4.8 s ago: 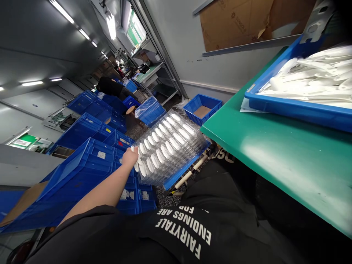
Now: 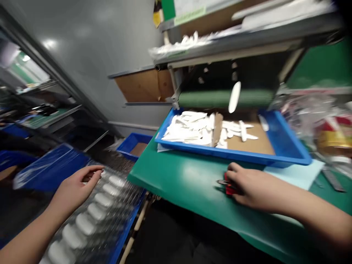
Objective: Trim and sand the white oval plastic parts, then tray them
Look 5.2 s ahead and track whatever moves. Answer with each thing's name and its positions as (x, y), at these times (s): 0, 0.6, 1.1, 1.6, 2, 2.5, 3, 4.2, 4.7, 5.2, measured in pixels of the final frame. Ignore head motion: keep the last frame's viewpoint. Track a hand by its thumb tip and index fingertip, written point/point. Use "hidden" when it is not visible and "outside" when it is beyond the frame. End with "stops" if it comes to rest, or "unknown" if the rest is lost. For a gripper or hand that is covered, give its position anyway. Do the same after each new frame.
red sanding block: (230, 188) (230, 188) (230, 188) (217, 173) (217, 139) (240, 141) (215, 152) (227, 149) (210, 160) (216, 155)
black-handled side cutters: hidden (244, 173) (270, 178) stops
bunch of white oval plastic parts: hidden hidden hidden hidden (182, 115) (202, 155) (204, 152) (204, 163) (189, 131) (192, 130)
left hand: (102, 171)/(104, 170) (200, 123)/(196, 121) (192, 124)/(191, 123) (183, 129)/(188, 124) (181, 120)/(183, 121) (205, 162)/(208, 154) (211, 151)/(206, 165) (202, 160)/(203, 161) (192, 133)/(192, 131) (196, 131)/(193, 130)

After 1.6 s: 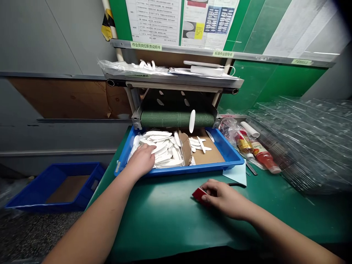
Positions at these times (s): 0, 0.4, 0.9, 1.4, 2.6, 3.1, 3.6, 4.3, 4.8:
red sanding block: (200, 195) (199, 164) (214, 161) (199, 176) (204, 169) (194, 185) (198, 178) (208, 178) (204, 172)
bunch of white oval plastic parts: hidden (153, 139) (184, 182) (185, 177) (187, 189) (161, 156) (164, 153) (183, 179) (186, 191)
left hand: (153, 154)/(156, 147) (153, 146)/(154, 146) (189, 188)/(189, 178) (193, 175)/(190, 191) (186, 187)/(185, 187) (165, 157)/(163, 154) (169, 154)/(165, 153) (190, 181)/(191, 180) (189, 187)/(195, 187)
right hand: (203, 196)/(201, 195) (201, 160)/(201, 164) (209, 160)/(200, 155) (197, 171)/(189, 168) (202, 167)/(197, 163) (191, 179)/(184, 175) (195, 171)/(189, 167) (200, 166)/(194, 166) (197, 168)/(193, 166)

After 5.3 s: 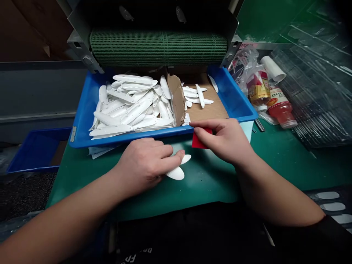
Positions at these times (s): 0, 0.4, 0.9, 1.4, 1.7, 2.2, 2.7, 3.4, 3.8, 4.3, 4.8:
red sanding block: (201, 139) (201, 141) (187, 152) (184, 154) (193, 147) (198, 152) (202, 164) (198, 146) (198, 149) (189, 152) (188, 153)
bunch of white oval plastic parts: (177, 169) (174, 165) (116, 108) (107, 98) (163, 147) (167, 157) (171, 167) (175, 169) (165, 155) (106, 122) (91, 111)
left hand: (174, 157)/(180, 157) (173, 157)/(179, 156) (126, 105)/(127, 105) (120, 103)/(114, 97) (171, 151)/(167, 147) (183, 161)/(178, 167) (177, 166)/(177, 174) (168, 160)/(175, 164) (162, 154)/(168, 152) (121, 129)/(117, 129) (113, 108)/(108, 106)
right hand: (192, 137)/(185, 131) (197, 132)/(189, 127) (183, 145)/(173, 141) (179, 146)/(171, 142) (184, 136)/(179, 136) (191, 131)/(181, 130) (189, 141)/(181, 139) (193, 142)/(185, 141) (190, 139)/(182, 138) (183, 143)/(175, 143) (182, 144)/(174, 142)

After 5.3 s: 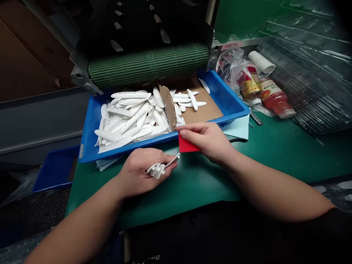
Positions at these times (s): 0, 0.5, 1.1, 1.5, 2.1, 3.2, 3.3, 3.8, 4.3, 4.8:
red sanding block: (188, 143) (188, 146) (193, 146) (184, 154) (185, 150) (190, 146) (198, 161) (194, 148) (184, 157) (182, 160)
bunch of white oval plastic parts: (159, 169) (168, 172) (165, 169) (115, 134) (92, 134) (167, 180) (167, 183) (173, 183) (102, 135) (102, 139)
left hand: (174, 165)/(176, 167) (169, 164)/(173, 168) (164, 162)/(170, 159) (125, 136)/(122, 140) (111, 127)/(106, 129) (168, 170)/(176, 169) (170, 170)/(175, 174) (171, 168)/(170, 175) (122, 127)/(128, 136) (111, 146)/(106, 150)
right hand: (177, 137)/(173, 133) (181, 144)/(176, 140) (185, 140)/(178, 137) (178, 145)/(170, 144) (177, 140)/(171, 138) (180, 142)/(175, 139) (178, 145)/(172, 145) (187, 140)/(180, 139) (175, 147)/(172, 147) (174, 153)/(168, 153)

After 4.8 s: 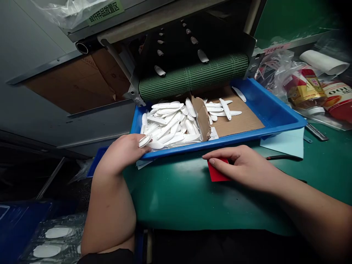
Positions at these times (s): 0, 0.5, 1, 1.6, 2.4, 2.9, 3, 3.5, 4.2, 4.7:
red sanding block: (218, 170) (216, 171) (228, 159) (227, 157) (230, 159) (216, 170) (216, 172) (213, 176) (214, 179) (212, 176)
bunch of white oval plastic parts: (145, 141) (148, 134) (199, 173) (203, 186) (203, 187) (147, 134) (153, 136) (154, 136) (151, 135) (135, 128)
left hand: (151, 148)/(147, 150) (157, 136)/(146, 148) (207, 179)/(211, 180) (208, 183)/(225, 179) (206, 180)/(208, 183) (158, 135)/(155, 135) (160, 139)/(156, 142) (163, 143)/(157, 142) (163, 141)/(156, 140) (157, 125)/(144, 128)
right hand: (209, 161)/(202, 161) (208, 162)/(200, 161) (219, 145)/(208, 147) (219, 154)/(211, 150) (225, 149)/(216, 147) (210, 162)/(202, 160) (210, 163)/(202, 162) (208, 169)/(199, 167) (209, 172)/(198, 169) (202, 170)/(195, 167)

